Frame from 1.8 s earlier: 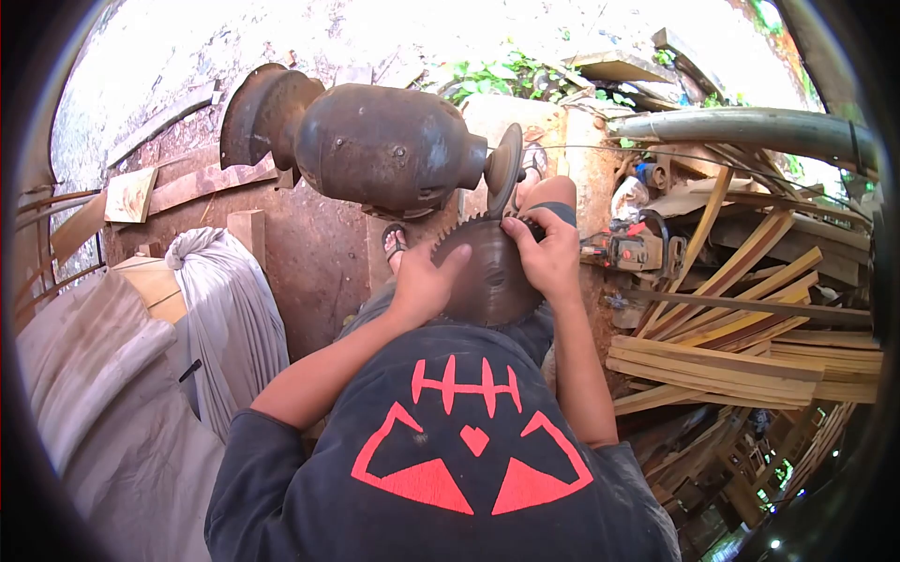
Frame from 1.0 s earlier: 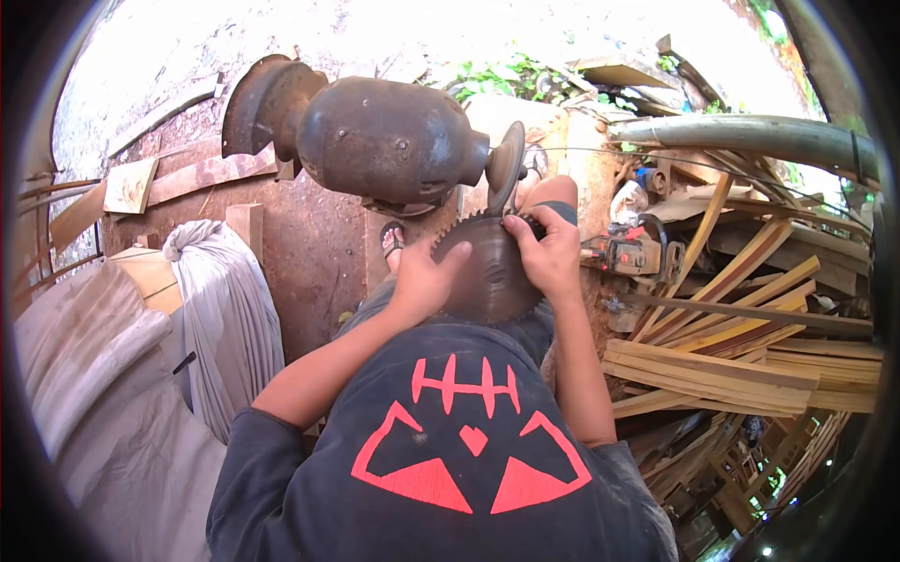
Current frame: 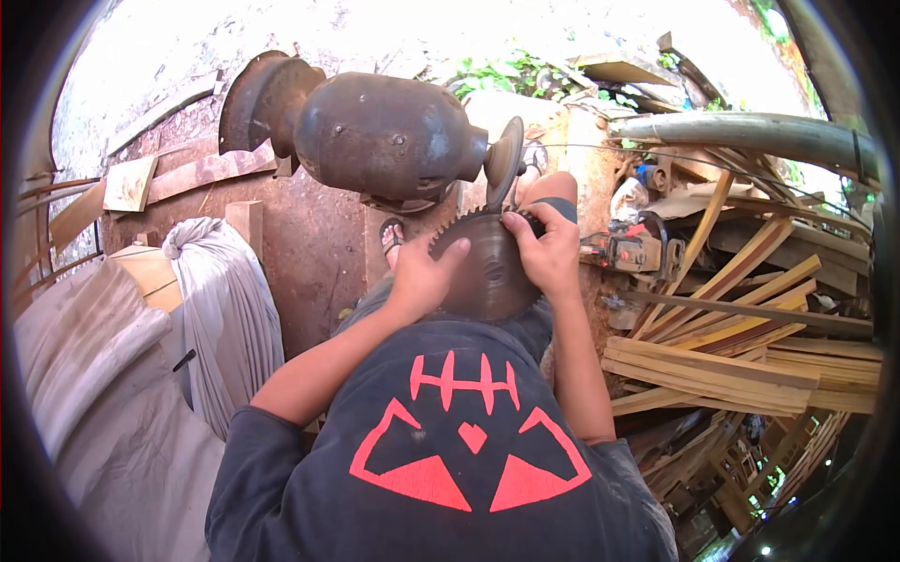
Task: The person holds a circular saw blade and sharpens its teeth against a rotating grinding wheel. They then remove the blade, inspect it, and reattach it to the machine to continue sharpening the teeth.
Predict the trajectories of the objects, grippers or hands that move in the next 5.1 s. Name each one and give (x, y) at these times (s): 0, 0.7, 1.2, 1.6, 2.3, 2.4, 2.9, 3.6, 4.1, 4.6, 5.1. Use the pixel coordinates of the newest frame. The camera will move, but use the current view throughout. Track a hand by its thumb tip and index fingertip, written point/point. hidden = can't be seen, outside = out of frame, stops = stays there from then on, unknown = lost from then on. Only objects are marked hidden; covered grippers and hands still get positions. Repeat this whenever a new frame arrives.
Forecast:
circular saw blade: (489, 264) (488, 265) (488, 264) (483, 272) (473, 291) (473, 292) (491, 320) (508, 400) (514, 388) (614, 329) (568, 353)
left hand: (464, 244)/(450, 246) (462, 244)/(453, 242) (461, 243)/(452, 244) (450, 246)/(453, 249) (456, 258)/(458, 257) (459, 258)/(462, 257) (453, 279)/(459, 254) (431, 411)/(409, 300) (450, 425)/(413, 321) (369, 218)/(365, 213) (370, 196)/(359, 192)
right hand: (510, 216)/(521, 217) (507, 216)/(520, 217) (508, 215)/(520, 218) (514, 234)/(526, 237) (511, 278)/(518, 271) (514, 287)/(516, 277) (536, 323)/(534, 314) (635, 398)/(619, 376) (626, 382)/(611, 360) (664, 362)/(658, 344) (596, 374)/(593, 371)

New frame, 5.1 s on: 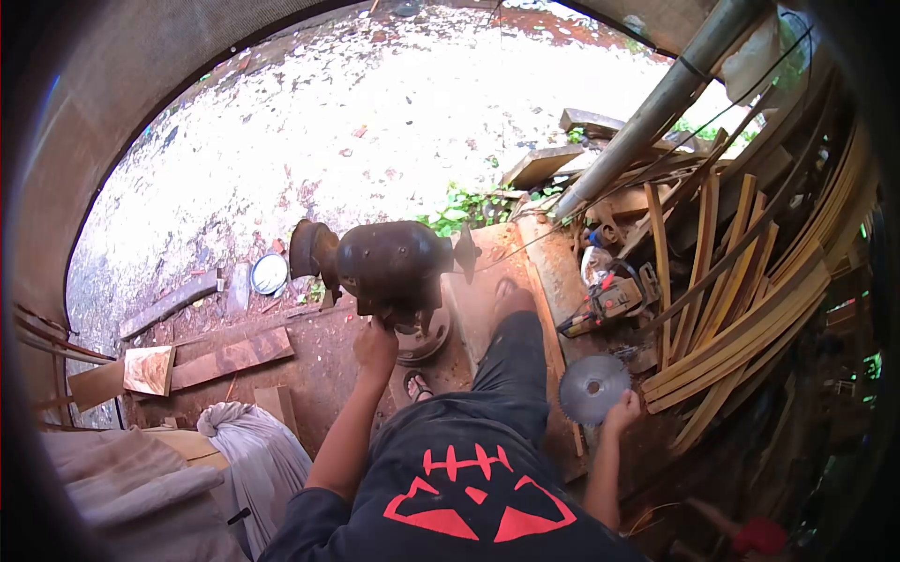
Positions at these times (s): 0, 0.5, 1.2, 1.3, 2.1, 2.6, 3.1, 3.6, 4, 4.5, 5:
circular saw blade: (595, 388) (583, 394) (569, 400) (570, 395) (587, 378) (598, 366) (587, 340) (582, 353) (594, 343) (605, 360) (624, 367)
left hand: (390, 318)/(381, 320) (384, 322)/(373, 331) (367, 201)/(361, 215) (366, 187)/(358, 194) (362, 195)/(351, 186) (377, 193)/(360, 175) (431, 184)/(414, 154) (488, 208)/(481, 165) (581, 282)/(584, 247) (579, 311)/(583, 290) (585, 327)/(595, 296)
right hand: (627, 388)/(624, 389) (574, 435)/(577, 438) (587, 407)/(588, 404) (587, 394)/(589, 395) (577, 412)/(578, 413) (611, 371)/(610, 374) (612, 354)/(605, 357) (607, 374)/(599, 377) (625, 356)/(613, 362) (648, 377)/(633, 380) (662, 389)/(650, 385)

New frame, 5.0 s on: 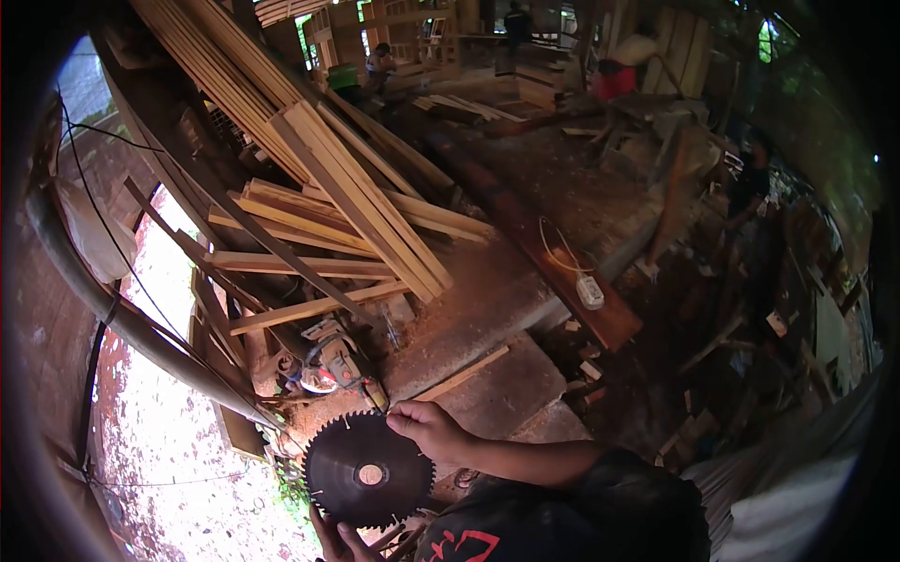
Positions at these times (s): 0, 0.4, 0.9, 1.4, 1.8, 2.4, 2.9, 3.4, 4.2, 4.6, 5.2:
circular saw blade: (368, 472) (371, 457) (378, 454) (373, 469) (370, 473) (382, 467) (384, 468) (389, 462) (416, 445) (413, 448) (401, 459)
left hand: (340, 523)/(314, 509) (362, 520)/(317, 498) (376, 515)/(323, 492) (369, 521)/(324, 505) (370, 527)/(331, 510) (377, 520)/(337, 501) (381, 521)/(341, 505) (379, 511)/(342, 492) (393, 490)/(353, 465) unknown
right hand: (384, 421)/(383, 431) (392, 404)/(386, 413) (397, 403)/(391, 409) (387, 415)/(384, 425) (386, 422)/(381, 429) (399, 413)/(396, 424) (400, 417)/(395, 425) (403, 411)/(399, 421) (435, 401)/(426, 405) (431, 403)/(422, 408) (413, 417)/(412, 427)

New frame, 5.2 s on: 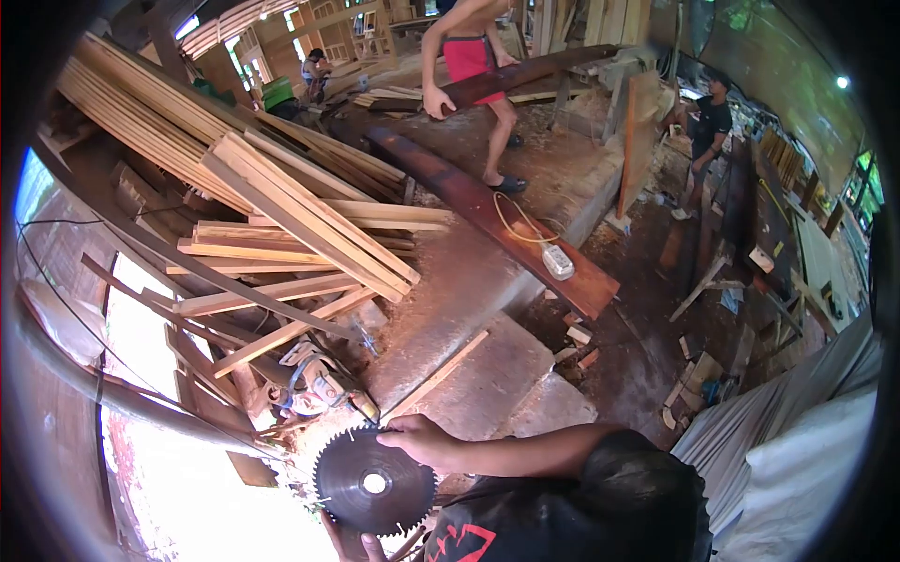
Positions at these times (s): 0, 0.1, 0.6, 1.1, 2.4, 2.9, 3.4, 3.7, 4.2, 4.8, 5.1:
circular saw blade: (374, 482) (372, 484) (362, 492) (363, 491) (370, 484) (368, 483) (368, 482) (369, 484) (354, 506) outside outside
left hand: (367, 530)/(331, 513) (365, 532)/(332, 516) (357, 538)/(327, 525) (357, 538)/(326, 525) (365, 532)/(331, 518) (363, 532)/(328, 516) (362, 530)/(327, 515) (361, 531)/(325, 516) (364, 557)/(324, 551) outside outside
right hand: (378, 439)/(380, 448) (373, 439)/(376, 448) (359, 447)/(363, 457) (362, 448)/(360, 453) (368, 437)/(372, 448) (370, 441)/(371, 448) (368, 435)/(369, 446) (370, 442)/(370, 449) (334, 459)/(330, 466) (304, 555)/outside outside

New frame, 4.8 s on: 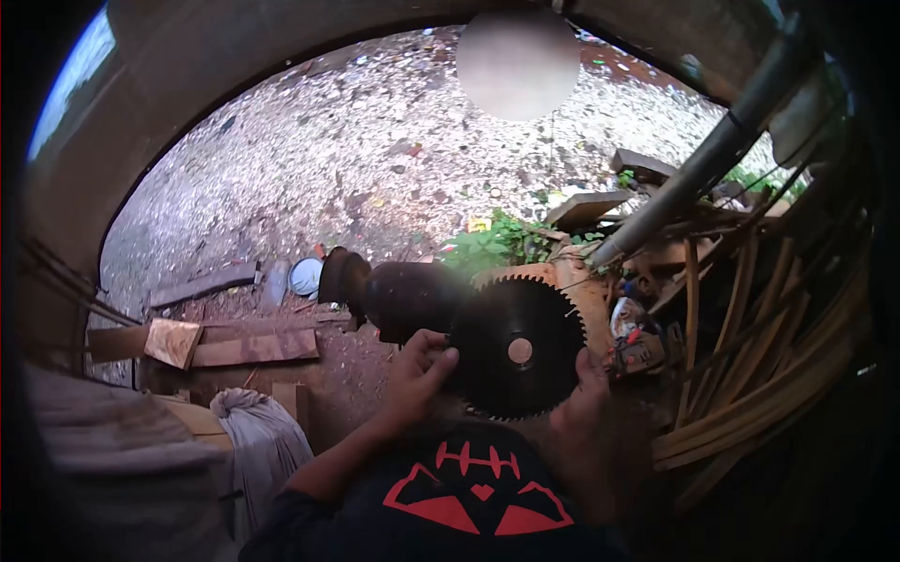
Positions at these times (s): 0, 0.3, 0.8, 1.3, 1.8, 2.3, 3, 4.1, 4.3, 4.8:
circular saw blade: (517, 348) (418, 315) (402, 296) stops
left hand: (454, 355)/(450, 345) (369, 334)/(371, 331) (357, 316)/(363, 316) (352, 321)/(362, 323) (329, 291)/(332, 278) (347, 295)/(345, 284) (355, 294)/(351, 280) (360, 281)/(358, 266) (360, 281)/(357, 269) (339, 285)/(343, 283)
right hand: (582, 346)/(568, 334) (521, 341)/(514, 331) (536, 346)/(527, 348) (538, 343)/(526, 347) (483, 299)/(490, 292) (485, 288)/(487, 296) (503, 290)/(501, 308) (493, 307)/(496, 300) stops

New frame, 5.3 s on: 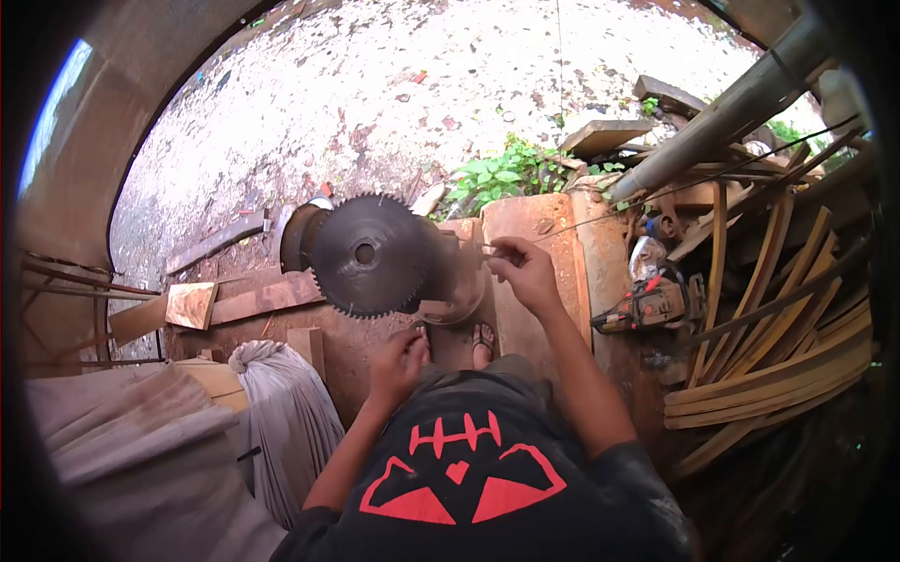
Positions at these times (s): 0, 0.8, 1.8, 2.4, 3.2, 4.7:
left hand: (420, 342)/(415, 334) (504, 284)/(492, 239) (486, 281)/(498, 266) (479, 266)/(491, 257) (458, 256)/(479, 238) (479, 283)/(490, 215)

